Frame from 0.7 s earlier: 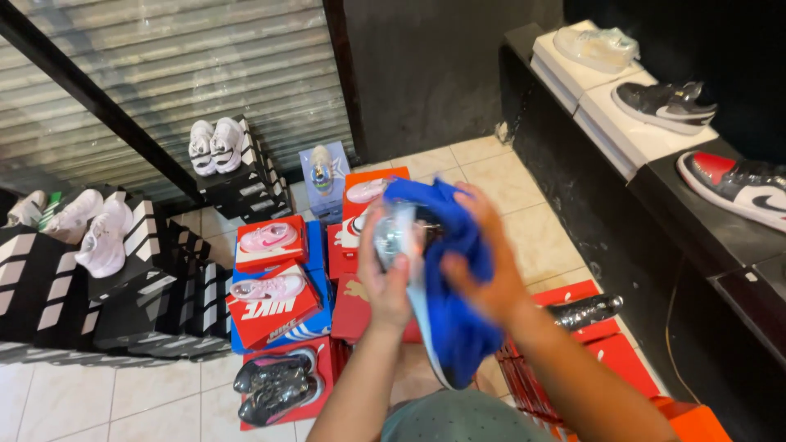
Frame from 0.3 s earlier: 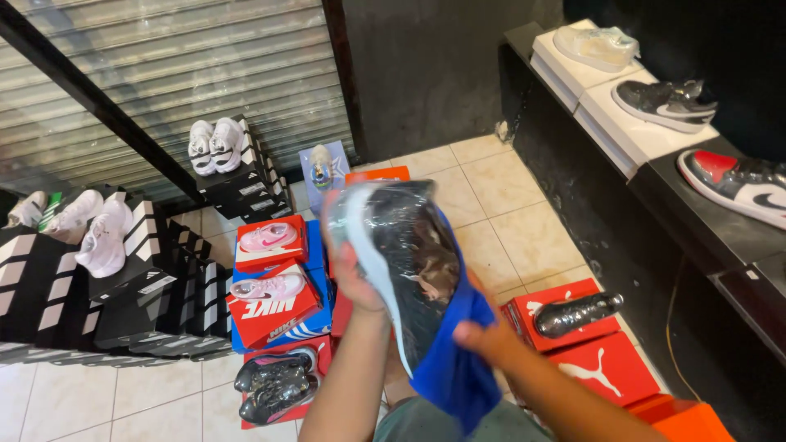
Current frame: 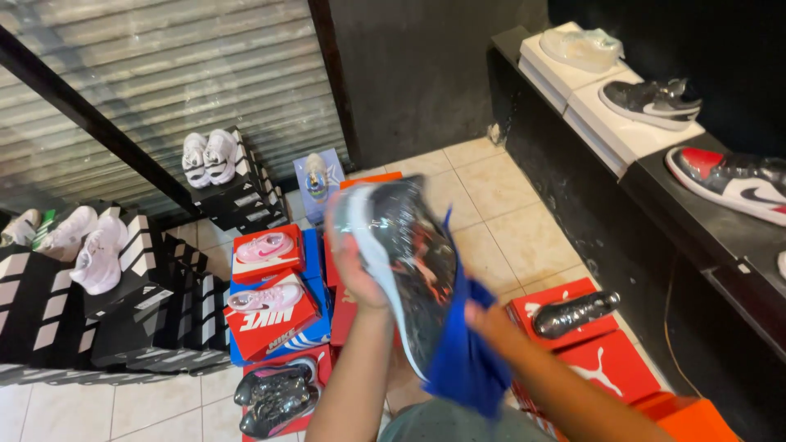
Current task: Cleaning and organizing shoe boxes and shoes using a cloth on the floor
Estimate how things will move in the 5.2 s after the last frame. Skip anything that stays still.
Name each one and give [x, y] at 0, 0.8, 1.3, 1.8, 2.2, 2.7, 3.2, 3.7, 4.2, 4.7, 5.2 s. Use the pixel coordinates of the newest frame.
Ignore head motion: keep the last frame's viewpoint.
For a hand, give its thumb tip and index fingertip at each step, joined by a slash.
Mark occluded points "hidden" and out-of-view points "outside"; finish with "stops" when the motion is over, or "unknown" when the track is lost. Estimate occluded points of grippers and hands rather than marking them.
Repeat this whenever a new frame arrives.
plastic-wrapped black sneaker with pale sole: [403, 270] [424, 248] [454, 281] [430, 264] [418, 279] [407, 265] [412, 251] [430, 256] [407, 249] [417, 237] [411, 264]
blue cloth: [467, 344] [465, 260] [478, 336] [451, 301] [444, 317] [442, 350] [450, 312] [466, 280] [430, 315] [438, 316] [444, 228]
left hand: [350, 242]/[340, 195] [441, 248]/[404, 201] [408, 229]/[397, 178] [397, 233]/[397, 209] [399, 272]/[384, 234] [371, 251]/[368, 212] [391, 271]/[380, 220] [399, 267]/[398, 241] [361, 260]/[379, 248] [406, 257]/[391, 222] [434, 279]/[399, 231]
right hand: [466, 314]/[462, 287] [434, 327]/[443, 280] [484, 299]/[476, 280] [461, 265]/[486, 226] [443, 305]/[457, 241] [452, 335]/[448, 260] [437, 372]/[438, 321] [455, 311]/[466, 270] [401, 381]/[401, 344] [433, 337]/[438, 314] [431, 275]/[436, 218]

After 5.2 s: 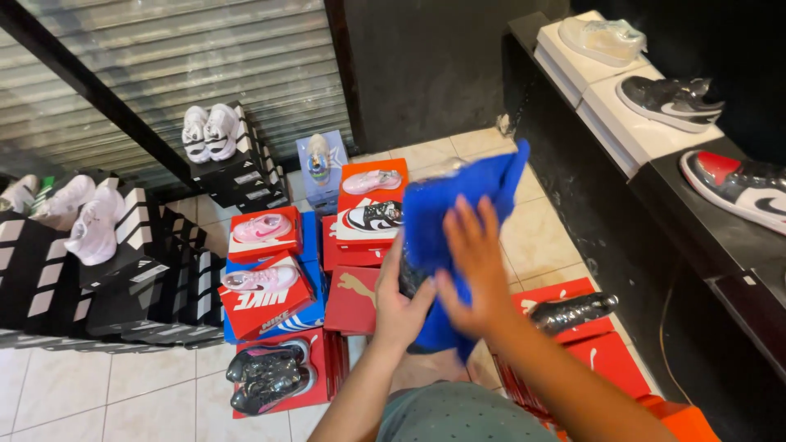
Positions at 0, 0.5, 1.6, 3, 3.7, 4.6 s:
plastic-wrapped black sneaker with pale sole: [418, 264] [487, 243] [465, 245] [632, 405] [636, 397] [624, 373]
blue cloth: [452, 227] [532, 267] [478, 295] [714, 431] outside outside
left hand: [441, 279]/[405, 230] [457, 246]/[455, 232] [440, 293]/[440, 232] [628, 422]/[616, 383] [662, 416]/[628, 378] [650, 391]/[617, 357]
right hand: [438, 275]/[444, 217] [501, 288]/[519, 242] [473, 344]/[504, 294] [688, 407]/[716, 379] [616, 418]/[618, 399] [614, 416]/[609, 413]

